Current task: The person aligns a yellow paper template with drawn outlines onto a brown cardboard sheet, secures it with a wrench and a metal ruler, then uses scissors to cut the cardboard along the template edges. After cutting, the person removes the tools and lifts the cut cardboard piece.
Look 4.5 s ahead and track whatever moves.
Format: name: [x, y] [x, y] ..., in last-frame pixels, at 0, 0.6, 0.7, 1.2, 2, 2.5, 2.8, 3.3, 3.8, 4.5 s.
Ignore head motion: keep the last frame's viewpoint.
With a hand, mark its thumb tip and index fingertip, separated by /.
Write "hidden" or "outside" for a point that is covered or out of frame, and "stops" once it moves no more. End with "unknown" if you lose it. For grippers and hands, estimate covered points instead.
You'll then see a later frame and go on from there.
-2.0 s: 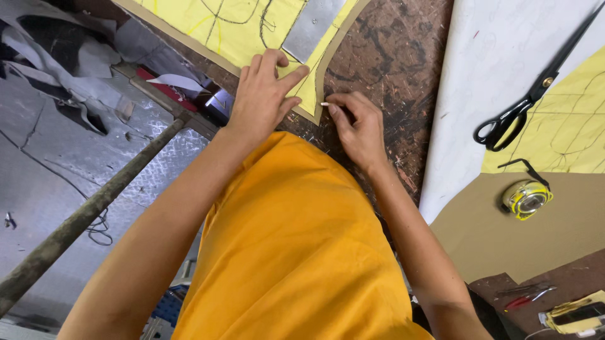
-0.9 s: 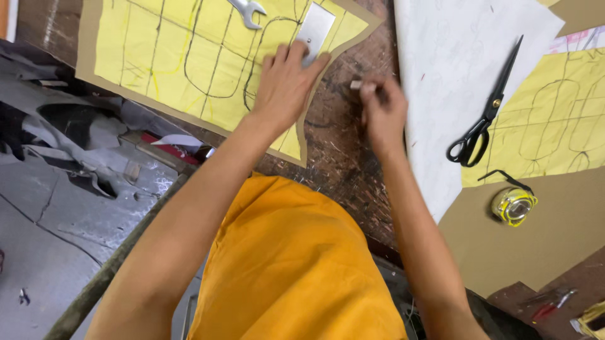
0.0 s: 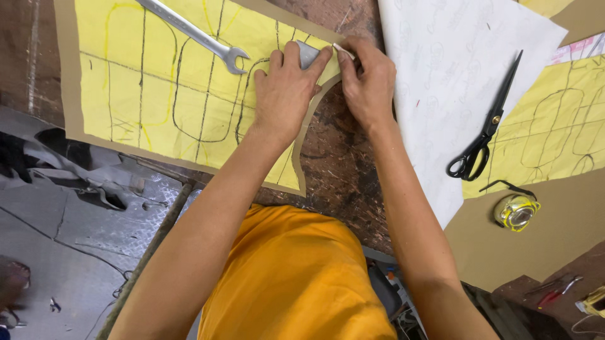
small white chalk stick: [338, 47] [340, 38] [343, 31] [353, 75] [284, 179] [282, 183] [284, 177] [280, 184] [281, 188] [317, 242]
left hand: [314, 92]/[327, 48] [313, 92]/[326, 53] [314, 92]/[327, 53] [311, 99]/[327, 59] [274, 166]/[297, 145] [275, 164]/[298, 145] [275, 165]/[298, 146] [273, 164]/[298, 146] [277, 168]/[301, 148] [286, 187]/[319, 168]
right hand: [343, 54]/[343, 46] [346, 46]/[348, 35] [346, 48]/[347, 38] [357, 81]/[353, 76] [288, 183]/[289, 179] [286, 188]/[288, 184] [288, 181]/[289, 179] [284, 186]/[286, 183] [285, 191]/[288, 188] [333, 237]/[329, 235]

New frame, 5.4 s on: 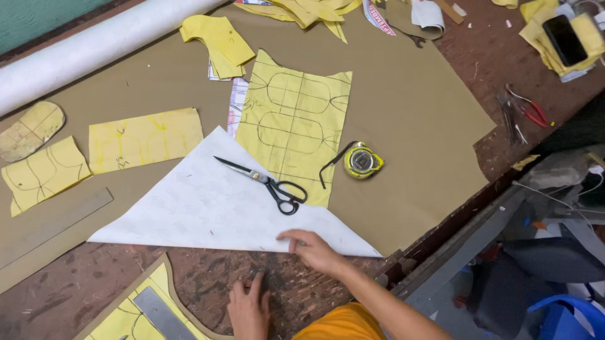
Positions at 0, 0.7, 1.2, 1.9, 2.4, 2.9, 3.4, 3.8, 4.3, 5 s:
small white chalk stick: hidden hidden hidden hidden hidden hidden outside outside [182, 320] [190, 309]
left hand: [268, 296]/[260, 272] [286, 315]/[263, 277] [282, 315]/[260, 278] outside/[276, 335] outside outside outside outside outside outside
right hand: [298, 252]/[281, 241] [295, 199]/[292, 178] [284, 206]/[278, 187] [253, 297]/[240, 290] [255, 304]/[243, 301] [235, 305]/[224, 303] outside outside [183, 321]/[180, 317] [187, 307]/[190, 307]

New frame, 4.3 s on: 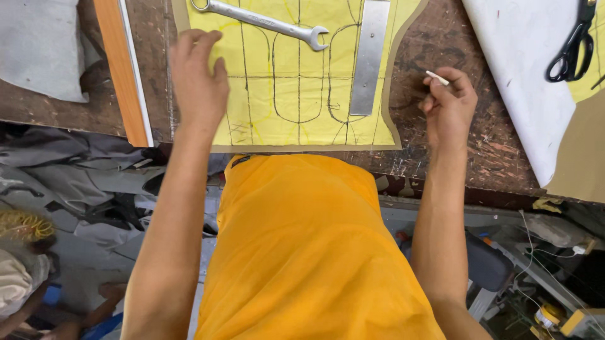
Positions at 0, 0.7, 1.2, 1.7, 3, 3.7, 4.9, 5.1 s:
small white chalk stick: [437, 77] [432, 72] [434, 70] [415, 48] [418, 55] [342, 147] hidden hidden
left hand: [224, 61]/[223, 33] [292, 79]/[305, 53] [283, 67]/[294, 41] [314, 66]/[326, 25] [224, 134]/[213, 90] [207, 139]/[198, 89] [155, 58]/[146, 29] [229, 69]/[234, 45]
right hand: [437, 79]/[440, 73] [436, 69]/[431, 71] [438, 68]/[431, 73] [418, 49]/[416, 48] [420, 53]/[419, 53] [347, 128]/[345, 131] [359, 108]/[399, 99] [362, 103]/[397, 91]

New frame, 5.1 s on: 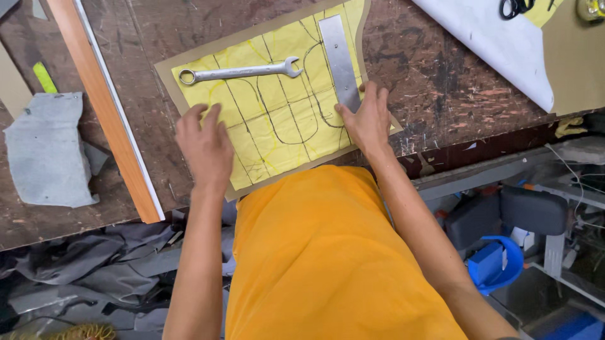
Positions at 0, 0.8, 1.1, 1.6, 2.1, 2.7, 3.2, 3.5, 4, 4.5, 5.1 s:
short flat metal ruler plate: [340, 64] [353, 71] [351, 73] [349, 75] [317, 80] [333, 73] stops
left hand: [219, 127]/[216, 106] [245, 105]/[239, 80] [245, 104]/[240, 80] [245, 102]/[240, 78] [246, 102]/[240, 78] [247, 102]/[242, 78] [248, 100]/[243, 77] [249, 99]/[245, 76] [250, 98]/[246, 71] [245, 79]/[251, 57] [238, 77]/[242, 68]
right hand: [339, 109]/[364, 87] [356, 113]/[376, 96] [356, 114]/[378, 101] [362, 110]/[363, 105] [335, 112]/[334, 110] [347, 106]/[358, 92] [366, 109]/[375, 91] [395, 115]/[400, 101] [423, 114]/[426, 107] [418, 111]/[419, 105] [400, 101]/[394, 96]

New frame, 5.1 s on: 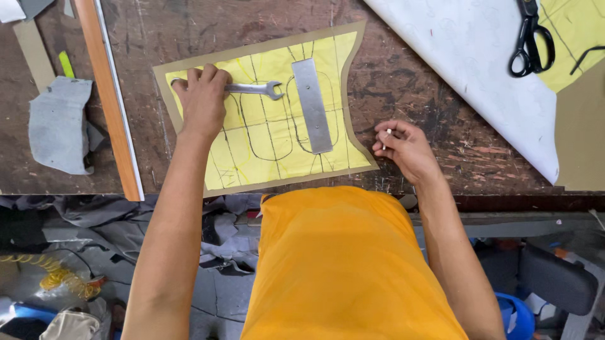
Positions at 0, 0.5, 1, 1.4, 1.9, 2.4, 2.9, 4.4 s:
short flat metal ruler plate: [312, 106] [312, 106] [316, 105] [316, 92] [348, 115] [431, 113] [441, 134] [441, 134]
silver combination wrench: [229, 88] [228, 82] [180, 28] [179, 13] [179, 13] hidden hidden hidden
yellow paper template with drawn outlines: [265, 123] [265, 123] [265, 123] [269, 120] [248, 90] [171, 13] [193, 39] [193, 39]
left hand: [225, 94]/[229, 86] [223, 86]/[228, 80] [175, 36]/[177, 25] [236, 94]/[228, 70] [196, 56]/[195, 35] [182, 8]/outside [312, 137]/[309, 104] [293, 182]/[285, 168]
right hand: [382, 136]/[378, 131] [373, 126]/[367, 131] [318, 133]/[338, 113] [313, 131]/[336, 113] [361, 139]/[366, 125] [438, 129]/[445, 120] [458, 130]/[462, 122] unknown

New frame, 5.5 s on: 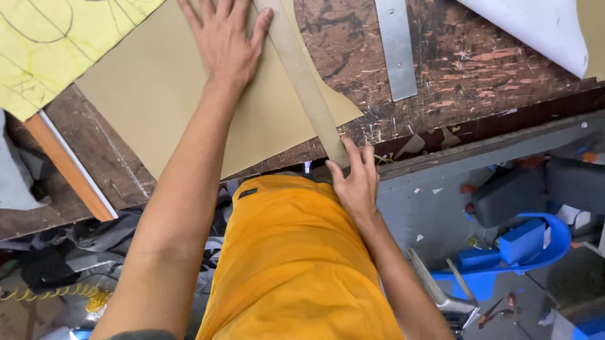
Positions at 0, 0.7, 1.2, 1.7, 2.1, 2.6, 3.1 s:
right hand: [329, 164]/[344, 138] [327, 165]/[344, 135] [324, 170]/[340, 140] [326, 168]/[342, 138] [327, 170]/[341, 139] [326, 165]/[341, 134] [356, 144]/[351, 129]

